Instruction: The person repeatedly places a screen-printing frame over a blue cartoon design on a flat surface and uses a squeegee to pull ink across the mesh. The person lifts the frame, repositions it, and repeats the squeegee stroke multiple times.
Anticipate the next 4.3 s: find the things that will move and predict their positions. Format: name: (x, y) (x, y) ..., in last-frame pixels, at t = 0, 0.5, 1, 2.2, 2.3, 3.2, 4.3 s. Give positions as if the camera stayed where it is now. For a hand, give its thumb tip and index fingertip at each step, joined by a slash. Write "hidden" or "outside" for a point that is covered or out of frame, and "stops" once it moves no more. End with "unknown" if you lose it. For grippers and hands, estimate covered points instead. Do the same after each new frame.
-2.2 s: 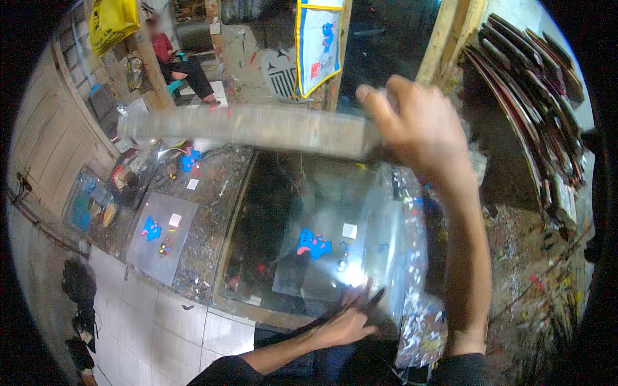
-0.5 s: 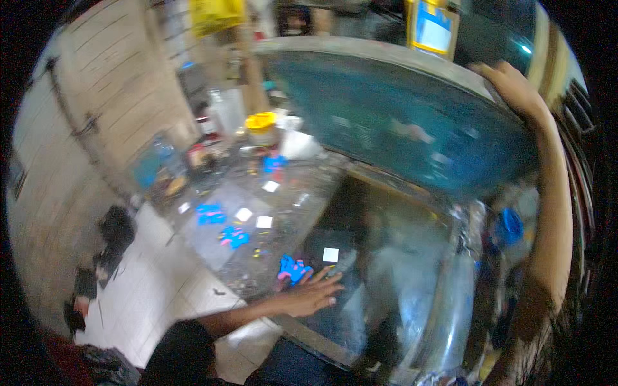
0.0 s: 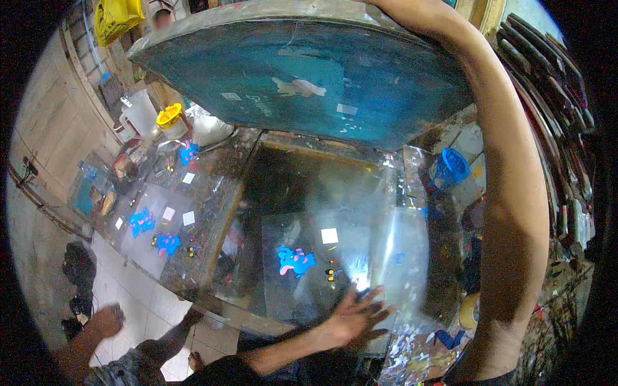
wooden screen-printing frame with teal mesh: (304, 82) (305, 78) (312, 79) (280, 216) (280, 216) (281, 219) (309, 74)
small squeegee: hidden hidden hidden (343, 237) (340, 245) (332, 284) hidden
clear plastic sheet with blue cartoon: (312, 264) (319, 259) (319, 259) hidden hidden hidden (247, 235)
left hand: (383, 327)/(397, 306) (284, 300)/(291, 270) (280, 304)/(286, 273) (261, 305)/(254, 287) (262, 306)/(255, 289) (257, 303)/(252, 283) (229, 241)/(230, 238)
right hand: (367, 2)/(370, 6) outside/(381, 6) outside/(369, 2) (345, 243)/(345, 235) (345, 253)/(345, 242) (327, 291)/(335, 276) (412, 10)/(419, 19)

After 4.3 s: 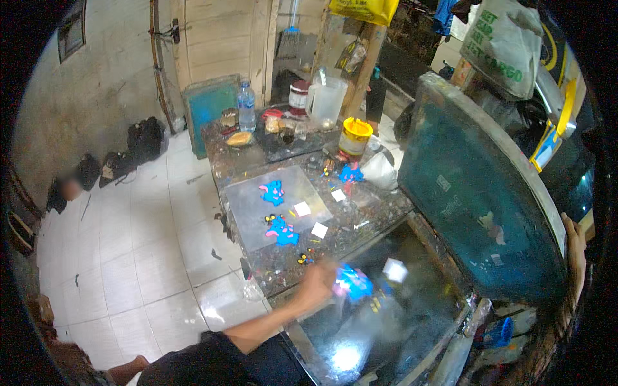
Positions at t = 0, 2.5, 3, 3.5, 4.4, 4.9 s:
wooden screen-printing frame with teal mesh: (478, 198) (484, 214) (484, 214) (395, 291) (388, 292) (406, 289)
small squeegee: hidden hidden hidden (392, 357) (401, 341) (407, 362)
clear plastic sheet with blue cartoon: (367, 288) (299, 202) hidden hidden hidden hidden
clear plastic sheet with blue cartoon: (292, 238) (384, 336) (390, 336) hidden hidden hidden
left hand: (338, 275)/(338, 271) (330, 352)/(356, 330) outside/(382, 373) (323, 335)/(335, 318) (305, 337)/(316, 321) (343, 331)/(348, 308)
right hand: (567, 216)/(564, 220) (567, 199)/(563, 192) (561, 212)/(555, 207) (382, 358)/(395, 353) (400, 354)/(405, 344) (400, 362)/(420, 362)

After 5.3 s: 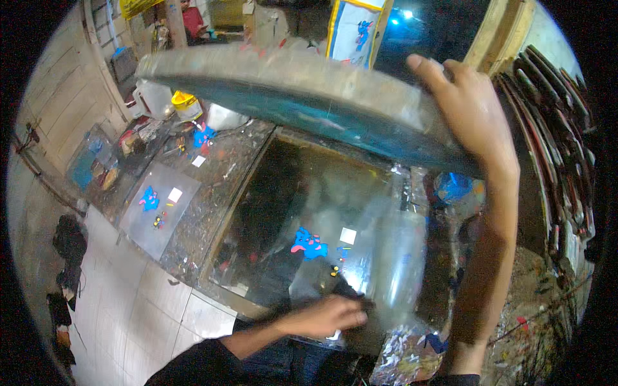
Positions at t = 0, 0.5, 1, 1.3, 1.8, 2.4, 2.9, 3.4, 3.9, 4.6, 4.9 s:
wooden screen-printing frame with teal mesh: (314, 104) (338, 73) (337, 70) (340, 74) (330, 82) (336, 85) (339, 84) (339, 85) (333, 85) (289, 213) (286, 214)
small squeegee: hidden hidden hidden hidden hidden hidden hidden hidden hidden (338, 273) (349, 229)
clear plastic sheet with blue cartoon: (325, 251) (308, 234) (141, 192) (141, 192) (141, 192) (141, 192) (141, 192) (141, 192) hidden hidden hidden
clear plastic sheet with blue cartoon: (157, 208) (157, 208) (162, 209) (166, 208) (296, 256) (313, 266) (322, 256) (322, 256) (324, 252) hidden hidden
left hand: (356, 316)/(358, 290) (273, 235)/(275, 231) (180, 231)/(170, 226) (169, 219)/(166, 223) (311, 287)/(324, 267) (287, 300)/(292, 277) (284, 298)/(292, 269) (284, 299)/(293, 270) (349, 322)/(361, 293) (263, 297)/(258, 280) (259, 299)/(256, 283)
right hand: (421, 77)/(419, 67) (430, 26)/(440, 32) (432, 27)/(443, 31) (430, 29)/(441, 32) (417, 25)/(414, 25) (411, 14)/(426, 25) (416, 6)/(412, 12) (415, 3)/(412, 9) (415, 21)/(418, 30) (346, 274)/(342, 266) (356, 242)/(355, 229)

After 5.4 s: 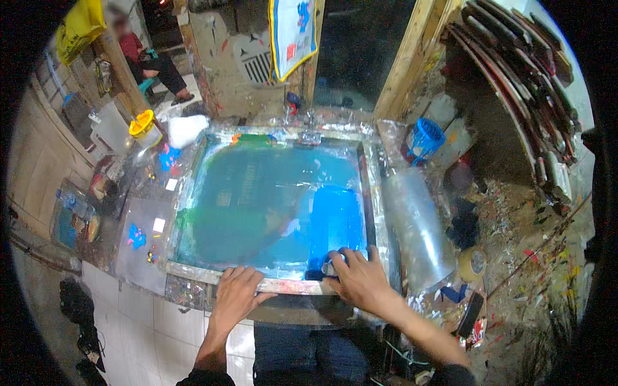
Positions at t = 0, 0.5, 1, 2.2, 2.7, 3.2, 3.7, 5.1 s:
wooden screen-printing frame with teal mesh: (272, 207) (267, 104) (278, 64) (278, 71) (288, 75) (290, 74) (291, 73) (278, 209)
small squeegee: (331, 268) hidden hidden hidden hidden hidden hidden (332, 199)
clear plastic sheet with blue cartoon: hidden (320, 239) (296, 227) (129, 236) (129, 236) (129, 236) (129, 236) hidden
clear plastic sheet with blue cartoon: (145, 242) (145, 242) (145, 242) (287, 264) (319, 245) (318, 244) (317, 242) hidden
left hand: (270, 295)/(259, 278) (370, 293)/(368, 258) (263, 233)/(260, 232) (320, 290)/(324, 272) (289, 290)/(288, 255) (287, 287)/(286, 252) (322, 304)/(311, 263) (263, 304)/(254, 285)
right hand: (331, 277)/(338, 257) (351, 50)/(385, 60) outside/(387, 19) outside outside unknown

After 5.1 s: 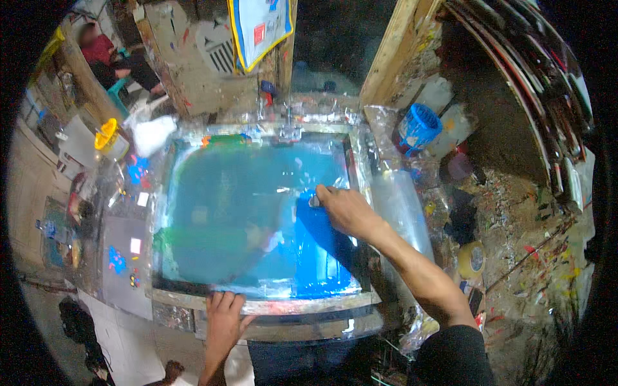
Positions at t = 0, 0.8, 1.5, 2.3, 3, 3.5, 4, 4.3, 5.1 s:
wooden screen-printing frame with teal mesh: (259, 217) (223, 219) (228, 49) (234, 51) (265, 57) (259, 59) (257, 57) (245, 112) (254, 219)
small squeegee: (318, 202) hidden hidden hidden hidden hidden hidden hidden (324, 213)
clear plastic sheet with blue cartoon: hidden (305, 286) (299, 235) (109, 256) (109, 256) (109, 256) (109, 256) (109, 256) hidden
clear plastic sheet with blue cartoon: (126, 264) (126, 264) (126, 264) (132, 263) (310, 255) (307, 252) (310, 255) (310, 255) hidden
left hand: (254, 319)/(242, 301) (312, 318)/(273, 286) (260, 239)/(260, 231) (141, 272)/(140, 271) (324, 289)/(324, 264) (284, 301)/(278, 267) (341, 314)/(319, 270) (276, 260)/(245, 214) (262, 315)/(246, 300)
right hand: (328, 205)/(322, 194) (335, 232)/(370, 222) outside outside outside outside outside (346, 52)/(381, 67) (332, 219)/(330, 207)

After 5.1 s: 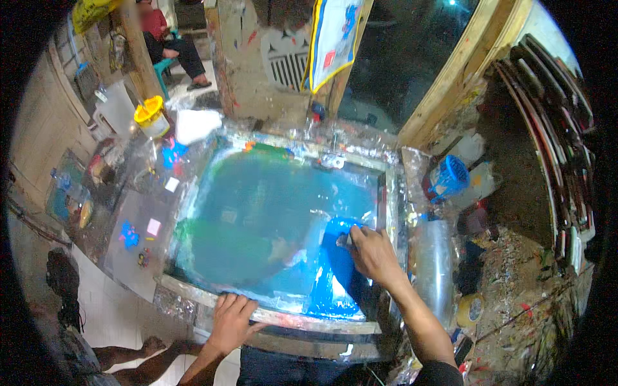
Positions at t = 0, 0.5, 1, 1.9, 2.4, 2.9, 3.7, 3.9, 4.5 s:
wooden screen-printing frame with teal mesh: (280, 232) (279, 235) (282, 125) (314, 61) (316, 65) (320, 80) (327, 78) (325, 76) (314, 122)
small squeegee: (348, 241) (336, 303) hidden hidden hidden hidden hidden hidden hidden
clear plastic sheet with blue cartoon: hidden hidden (327, 276) (120, 217) stops
clear plastic sheet with blue cartoon: (139, 243) (139, 243) (139, 243) (141, 244) (140, 244) (326, 273) (321, 274) (319, 274) (347, 299)
left hand: (266, 324)/(254, 307) (270, 321)/(253, 305) (376, 339)/(376, 299) (161, 259)/(151, 253) (146, 242)/(148, 241) (314, 296)/(331, 279) unknown
right hand: (353, 248)/(354, 237) (335, 313)/(340, 297) (433, 102)/(459, 122) (443, 17)/(453, 38) (449, 27)/(445, 31) outside/(429, 11) outside outside (419, 97)/(438, 102)

